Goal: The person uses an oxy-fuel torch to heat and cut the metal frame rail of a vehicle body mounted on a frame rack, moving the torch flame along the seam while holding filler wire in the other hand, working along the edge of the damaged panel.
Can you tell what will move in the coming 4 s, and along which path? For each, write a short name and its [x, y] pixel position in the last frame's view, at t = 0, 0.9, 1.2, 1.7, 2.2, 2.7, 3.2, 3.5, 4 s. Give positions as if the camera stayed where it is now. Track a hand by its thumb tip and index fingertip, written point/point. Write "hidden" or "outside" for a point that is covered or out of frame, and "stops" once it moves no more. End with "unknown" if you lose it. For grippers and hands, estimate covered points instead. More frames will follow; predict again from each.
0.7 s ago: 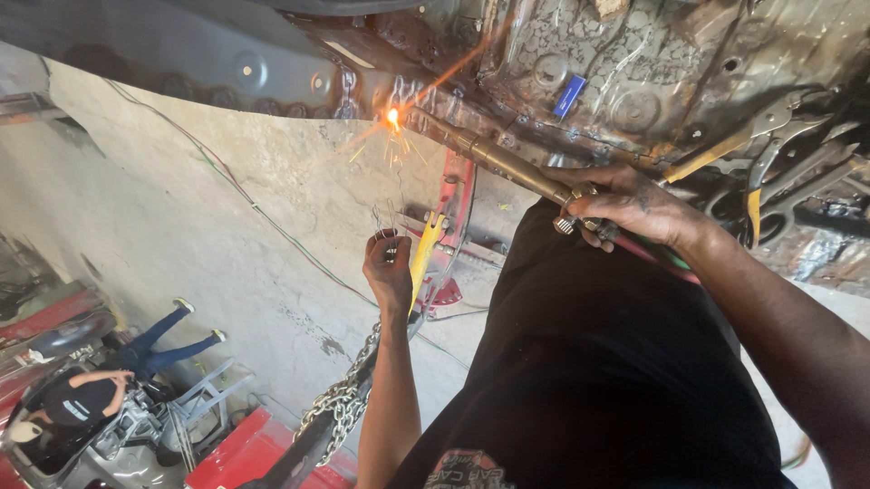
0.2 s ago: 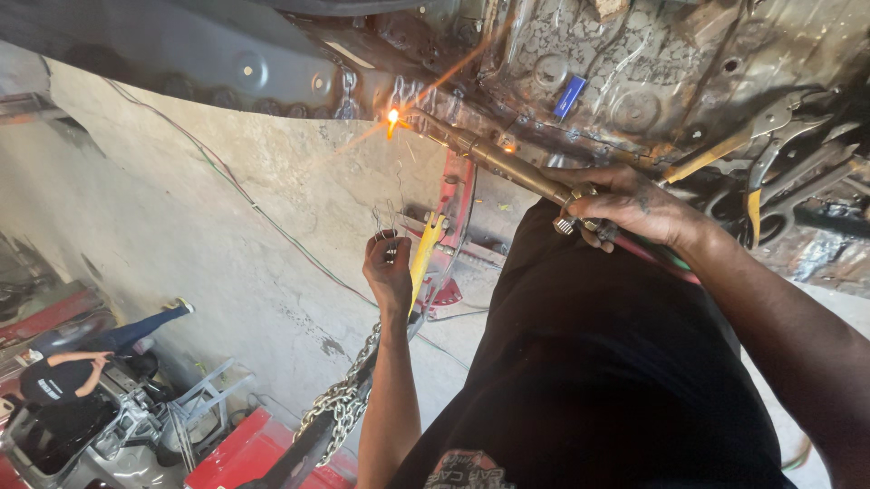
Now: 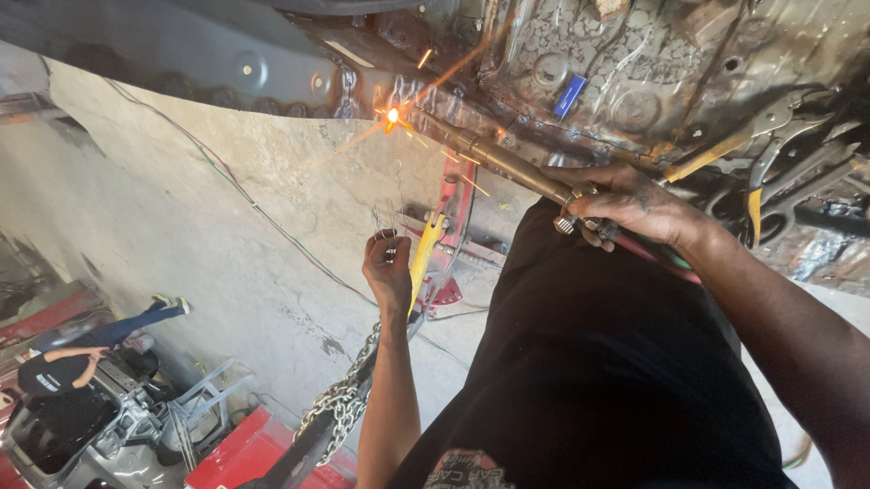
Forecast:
brass oxy-fuel torch: [514, 167] [514, 165] [514, 166] [513, 165] [513, 165] [543, 190] [533, 220] [529, 237] [530, 268]
left hand: [406, 240]/[406, 240] [408, 240]/[406, 240] [411, 244]/[410, 241] [416, 245]/[414, 243] [430, 244]/[434, 242] [368, 268]/[381, 260] [404, 263]/[404, 256] [426, 292]/[429, 292] [433, 282]/[423, 263]
right hand: [568, 205]/[553, 171] [569, 204]/[552, 172] [566, 207]/[550, 172] [569, 208]/[554, 174] [569, 208]/[551, 171] [603, 220]/[587, 194] [579, 253]/[565, 221] [566, 281]/[563, 244] [564, 326]/[566, 283]

